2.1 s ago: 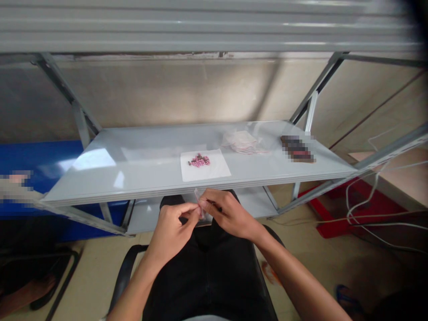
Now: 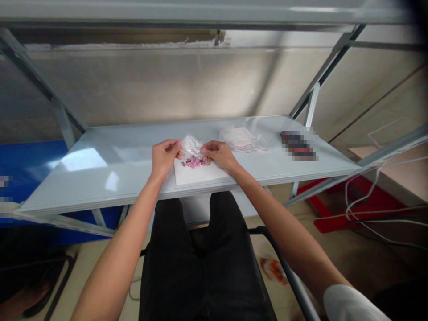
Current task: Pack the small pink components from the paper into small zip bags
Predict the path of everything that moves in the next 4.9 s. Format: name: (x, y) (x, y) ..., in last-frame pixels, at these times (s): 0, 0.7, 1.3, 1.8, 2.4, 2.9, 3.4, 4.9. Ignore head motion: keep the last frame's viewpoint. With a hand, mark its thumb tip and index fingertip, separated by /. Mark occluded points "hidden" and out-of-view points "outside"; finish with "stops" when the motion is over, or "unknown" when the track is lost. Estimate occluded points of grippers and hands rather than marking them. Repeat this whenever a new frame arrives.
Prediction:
small clear zip bag with red seal: (191, 148) (194, 143) (197, 138) (203, 180) (162, 170) (161, 170) (161, 176) (186, 185)
left hand: (184, 141)/(183, 144) (192, 157)/(189, 151) (184, 165)/(184, 155) (209, 201)/(214, 182) (164, 163)/(167, 156) (163, 165)/(162, 160) (168, 169)/(165, 159) (196, 184)/(195, 168)
right hand: (201, 151)/(203, 151) (202, 149)/(204, 151) (204, 145)/(207, 148) (208, 186)/(204, 176) (180, 163)/(182, 163) (179, 159)/(178, 162) (169, 169)/(163, 169) (195, 176)/(191, 179)

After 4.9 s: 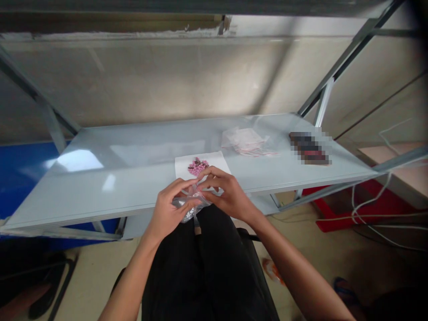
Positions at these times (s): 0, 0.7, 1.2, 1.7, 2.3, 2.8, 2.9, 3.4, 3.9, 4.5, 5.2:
small clear zip bag with red seal: (191, 202) (191, 203) (182, 200) (193, 202) (194, 200) (184, 197) (184, 198) (188, 200) stops
left hand: (202, 201)/(200, 182) (195, 197)/(195, 191) (182, 192)/(183, 180) (195, 198)/(197, 186) (195, 194)/(191, 186) (182, 189)/(175, 186) (182, 189)/(175, 184) (190, 195)/(184, 185) (185, 193)/(180, 184) (187, 191)/(182, 184) (189, 193)/(185, 184)
right hand: (200, 192)/(196, 196) (203, 203)/(198, 206) (211, 171)/(209, 170) (201, 185)/(197, 188) (204, 184)/(196, 186) (201, 176)/(194, 178) (200, 176)/(195, 178) (193, 186)/(192, 189) (202, 172)/(195, 174) (197, 177)/(195, 177) (191, 189)/(187, 184)

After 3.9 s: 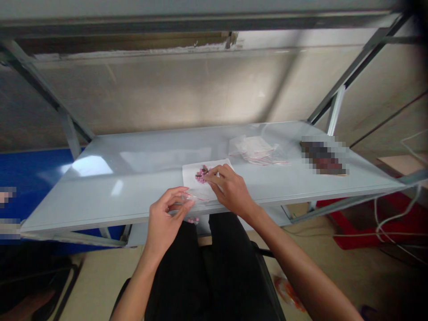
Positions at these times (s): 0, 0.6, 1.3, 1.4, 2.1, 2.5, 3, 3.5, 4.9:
small clear zip bag with red seal: (195, 209) (197, 210) (195, 210) (195, 212) (197, 213) (198, 212) (203, 205) (199, 212) (204, 226)
left hand: (193, 201)/(189, 192) (195, 200)/(190, 192) (198, 202)/(193, 193) (199, 203)/(194, 193) (196, 201)/(193, 193) (199, 203)/(195, 193) (196, 203)/(193, 192) (192, 203)/(191, 201) (192, 210)/(192, 211)
right hand: (211, 181)/(203, 183) (205, 185)/(203, 185) (199, 198)/(196, 193) (200, 201)/(194, 197) (208, 183)/(204, 183) (202, 197)/(201, 200) (205, 195)/(204, 202) (201, 205)/(200, 204) (200, 213)/(202, 218)

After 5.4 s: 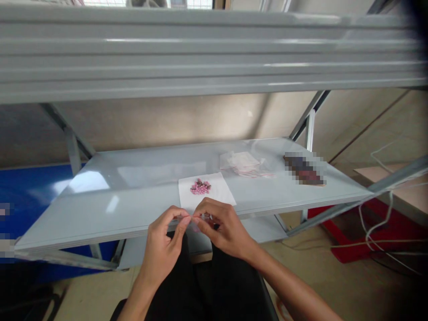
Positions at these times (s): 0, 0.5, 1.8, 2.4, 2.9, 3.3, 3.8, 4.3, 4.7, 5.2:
small clear zip bag with red seal: (192, 227) (193, 229) (193, 228) (161, 185) (155, 177) stops
small clear zip bag with red seal: hidden hidden hidden hidden hidden (197, 203) (184, 219) (191, 219) (197, 226) (197, 219)
left hand: (187, 216)/(189, 220) (189, 218)/(190, 221) (190, 223)/(192, 225) (155, 175)/(155, 174) (146, 169)/(145, 160) (196, 210)/(193, 195) (181, 205)/(182, 195) (191, 207)/(191, 199) (196, 209)/(196, 204) (193, 206)/(189, 194)
right hand: (195, 219)/(194, 224) (197, 220)/(197, 225) (201, 217)/(201, 225) (224, 169)/(219, 166) (227, 165)/(221, 162) (206, 192)/(199, 192) (212, 184)/(209, 182) (207, 194)/(204, 196) (204, 214)/(197, 217) (210, 192)/(205, 191)

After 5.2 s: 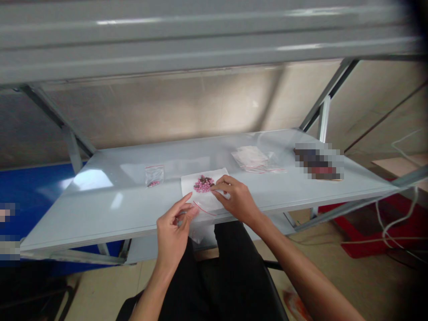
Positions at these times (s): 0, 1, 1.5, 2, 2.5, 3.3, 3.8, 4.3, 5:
left hand: (196, 208)/(191, 194) (195, 209)/(193, 202) (195, 210)/(193, 202) (196, 210)/(195, 203) (198, 212)/(197, 204) (194, 209)/(189, 198) (197, 210)/(194, 202) stops
right hand: (214, 191)/(209, 190) (209, 189)/(208, 189) (209, 188)/(207, 191) (204, 208)/(201, 212) (204, 214)/(196, 204) (207, 193)/(204, 192) (203, 210)/(201, 211) (206, 194)/(202, 194) (205, 196)/(198, 195)

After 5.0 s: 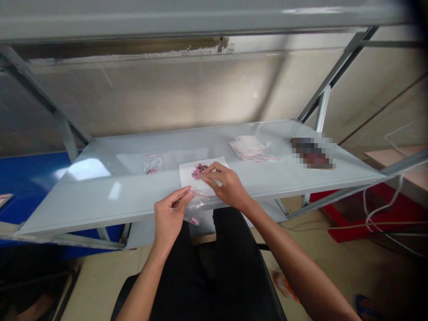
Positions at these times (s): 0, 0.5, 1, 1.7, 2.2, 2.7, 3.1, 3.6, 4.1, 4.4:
small clear zip bag with red seal: (199, 209) (196, 210) (197, 207) (199, 206) (197, 206) (198, 210) (194, 209) (192, 207) (192, 218) (190, 214)
left hand: (193, 194)/(192, 188) (192, 195)/(192, 189) (193, 196)/(193, 190) (192, 198)/(191, 200) (194, 199)/(193, 202) (193, 200)/(194, 203) (189, 201)/(190, 202) (188, 200)/(188, 202) (194, 207)/(195, 208) (191, 206)/(192, 207)
right hand: (202, 182)/(196, 181) (201, 183)/(198, 180) (198, 192)/(197, 193) (198, 199)/(198, 197) (198, 200)/(201, 204) (197, 201)/(199, 206) (199, 203)/(201, 207) (199, 202)/(201, 205) (197, 208)/(196, 214) (199, 204)/(196, 209)

